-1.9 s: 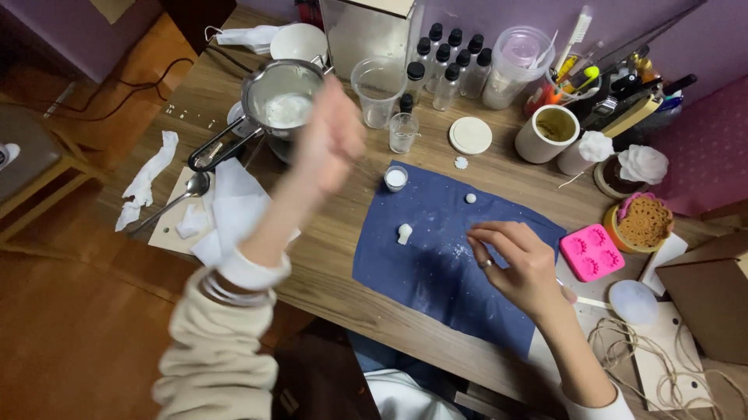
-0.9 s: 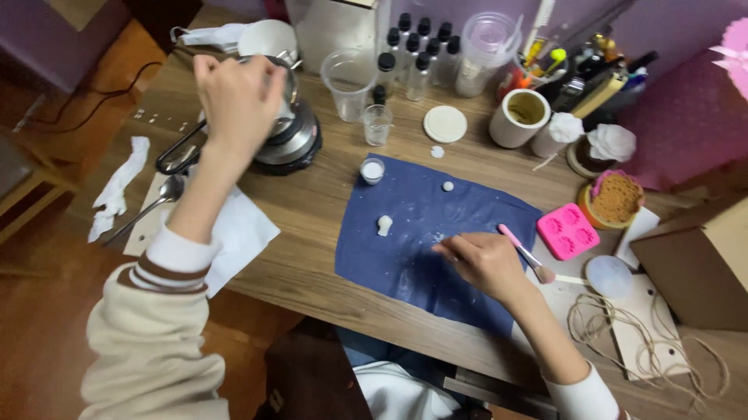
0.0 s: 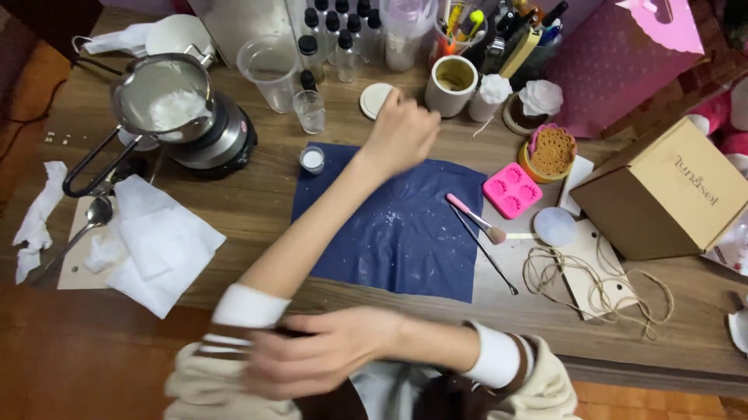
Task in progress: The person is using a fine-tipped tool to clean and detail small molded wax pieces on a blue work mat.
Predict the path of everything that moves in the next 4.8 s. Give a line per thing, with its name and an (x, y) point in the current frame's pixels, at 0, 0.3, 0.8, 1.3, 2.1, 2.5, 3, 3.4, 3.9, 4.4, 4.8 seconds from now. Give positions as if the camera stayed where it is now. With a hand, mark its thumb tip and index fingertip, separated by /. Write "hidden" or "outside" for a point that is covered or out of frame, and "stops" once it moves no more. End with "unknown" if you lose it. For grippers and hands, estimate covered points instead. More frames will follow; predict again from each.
small glass cup of white wax: (312, 160) (312, 160) (312, 160) (312, 160) (385, 136) (375, 170) (369, 170) (373, 176) (374, 176) (376, 180) (376, 182)
long metal sculpting tool: (484, 251) (483, 250) (482, 249) (481, 247) (603, 119) (606, 184) (581, 120) (560, 175) (502, 181) (487, 177) (489, 180)
left hand: (426, 126)/(423, 131) (486, 290)/(534, 283) (528, 409)/(545, 411) (344, 184)/(334, 151) (412, 129)/(396, 84) (422, 157)/(397, 156) (412, 142)/(387, 154) (403, 134)/(378, 151) (403, 127)/(382, 142) (405, 132)/(383, 144) (409, 135)/(385, 148)
right hand: (286, 376)/(261, 370) (361, 186)/(369, 188) (402, 141)/(404, 141) (463, 216)/(473, 211) (589, 133)/(614, 122) (563, 171)/(587, 147) (522, 191)/(476, 177) (442, 205)/(427, 183) (423, 190)/(414, 171) (418, 190)/(409, 177) (419, 194)/(407, 181)

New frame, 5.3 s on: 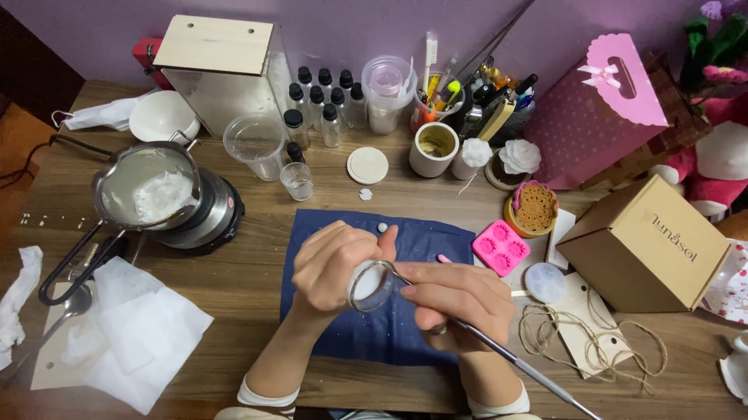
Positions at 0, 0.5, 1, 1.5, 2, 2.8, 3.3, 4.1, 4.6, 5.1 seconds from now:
small glass cup of white wax: (370, 286) (373, 294) (378, 303) (373, 300) (374, 316) (374, 254) (377, 249) (369, 282) (368, 291) (365, 297)
long metal sculpting tool: (497, 348) (490, 356) (498, 358) (488, 361) (490, 368) (494, 271) (518, 293) (512, 335) (512, 337) (508, 341)
left hand: (398, 233)/(376, 252) (404, 242)/(380, 261) (411, 251)/(387, 273) (405, 246)/(383, 266) (412, 262)/(386, 279) (407, 230)/(379, 235) (405, 229)/(392, 218) (407, 236)/(385, 256) (401, 248)/(386, 264) (398, 273)/(384, 276)
right hand: (422, 319)/(405, 292) (421, 332)/(405, 303) (422, 339)/(409, 312) (417, 333)/(405, 303) (424, 358)/(403, 325) (435, 261)/(404, 239) (426, 267)/(414, 254) (426, 322)/(409, 297) (430, 317)/(413, 299) (430, 332)/(415, 305)

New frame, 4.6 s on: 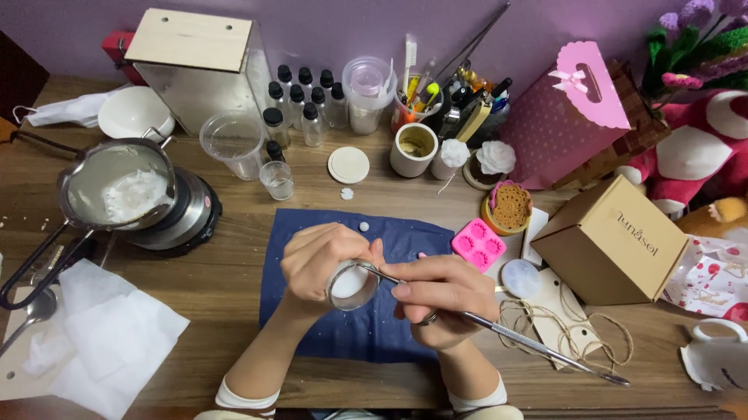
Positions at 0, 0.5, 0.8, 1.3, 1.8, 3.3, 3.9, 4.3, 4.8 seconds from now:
small glass cup of white wax: (352, 285) (349, 291) (350, 298) (347, 297) (348, 276) (349, 300) (342, 302) (348, 317) (361, 301)
long metal sculpting tool: (491, 325) (487, 329) (489, 331) (494, 328) (472, 344) (491, 345) (485, 354) (495, 347) (505, 352)
left hand: (384, 243)/(369, 258) (381, 266)/(367, 270) (383, 278)/(361, 277) (391, 309)/(359, 267) (390, 244)/(356, 245) (385, 296)/(356, 270) (388, 274)/(350, 274) (384, 308)/(361, 287) (401, 297)/(365, 276)
right hand: (413, 309)/(396, 292) (413, 323)/(398, 298) (410, 324)/(395, 304) (416, 322)/(397, 303) (406, 322)/(392, 301) (407, 328)/(388, 310) (398, 335)/(384, 318) (406, 337)/(385, 324) (428, 335)/(412, 321)

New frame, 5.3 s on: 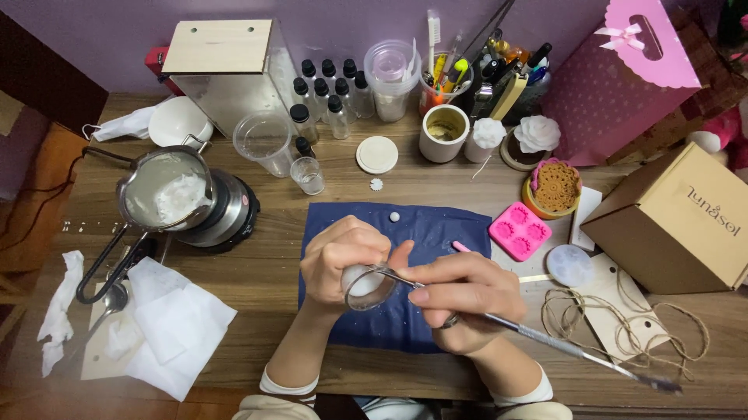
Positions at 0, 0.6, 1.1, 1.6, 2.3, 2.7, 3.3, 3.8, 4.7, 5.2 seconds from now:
small glass cup of white wax: (367, 286) (369, 300) (367, 262) (361, 286) (362, 285) (369, 287) (367, 295) (368, 300) (373, 300) (366, 285)
long metal sculpting tool: (524, 331) (529, 332) (495, 342) (490, 340) (497, 349) (490, 356) (513, 343) (499, 354) (517, 347) (503, 348)
left hand: (413, 251)/(375, 256) (413, 271)/(384, 275) (415, 253)/(372, 234) (404, 253)/(377, 258) (410, 263)/(367, 256) (422, 261)/(375, 259) (404, 248)/(378, 267) (405, 253)/(383, 269) (408, 257)/(395, 267) (399, 281)/(361, 267)
right hand: (433, 313)/(415, 299) (432, 321)/(412, 308) (419, 304)/(416, 281) (411, 313)/(400, 297) (422, 326)/(408, 305) (423, 328)/(416, 302) (433, 316)/(420, 310) (432, 337)/(417, 321) (435, 316)/(417, 311) (432, 329)/(413, 309)

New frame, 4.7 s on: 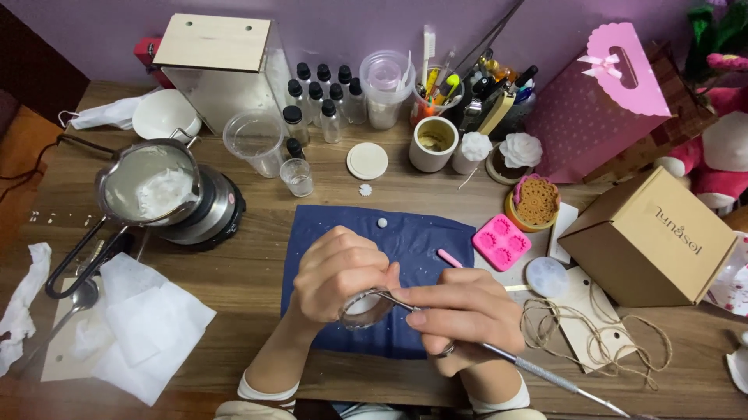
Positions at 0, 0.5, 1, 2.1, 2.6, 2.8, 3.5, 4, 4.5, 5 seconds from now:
small glass cup of white wax: (365, 307) (358, 292) (361, 287) (357, 304) (364, 293) (366, 299) (353, 293) (348, 274) (352, 297) (356, 301)
long metal sculpting tool: (505, 356) (491, 356) (483, 355) (492, 357) (480, 364) (490, 361) (505, 330) (464, 355) (491, 353) (490, 357)
left hand: (401, 265)/(388, 275) (391, 288)/(355, 273) (410, 267)/(358, 270) (387, 295)/(371, 276) (399, 289)/(366, 269) (410, 274)/(371, 273) (385, 289)/(346, 273) (395, 256)/(350, 262) (388, 267)/(357, 275) (392, 273)/(369, 278)
right hand: (426, 323)/(409, 318) (424, 337)/(404, 317) (420, 334)/(406, 312) (423, 346)/(404, 327) (423, 346)/(408, 316) (426, 340)/(408, 315) (426, 317)/(404, 307) (401, 323)/(397, 300) (413, 320)/(397, 317) (418, 337)/(399, 321)

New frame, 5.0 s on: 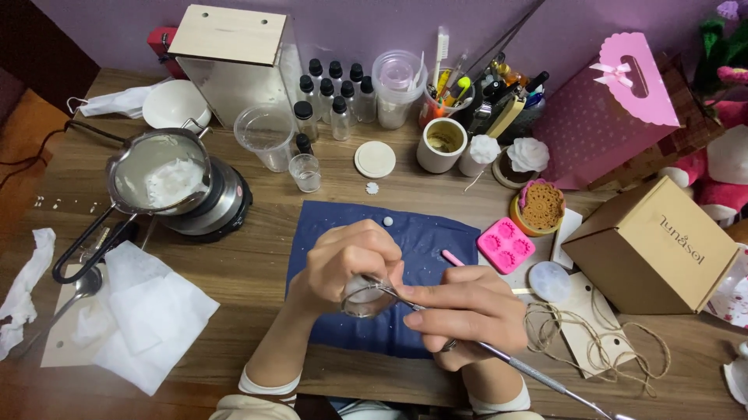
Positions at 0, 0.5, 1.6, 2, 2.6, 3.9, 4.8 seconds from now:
small glass cup of white wax: (367, 295) (373, 280) (367, 289) (366, 270) (376, 272) (360, 238) (306, 245)
long metal sculpting tool: (500, 355) (493, 355) (513, 346) (487, 365) (484, 351) (449, 328) (339, 264)
left hand: (404, 269)/(381, 273) (424, 277)/(379, 258) (408, 255)/(379, 265) (408, 242)/(366, 245) (421, 245)/(391, 242) (415, 230)/(379, 205) (212, 195)/(277, 182)
right hand: (428, 333)/(409, 317) (431, 332)/(416, 308) (438, 322)/(412, 305) (429, 339)/(418, 310) (420, 314)/(413, 287) (400, 296)/(398, 274) (357, 289)/(340, 274)

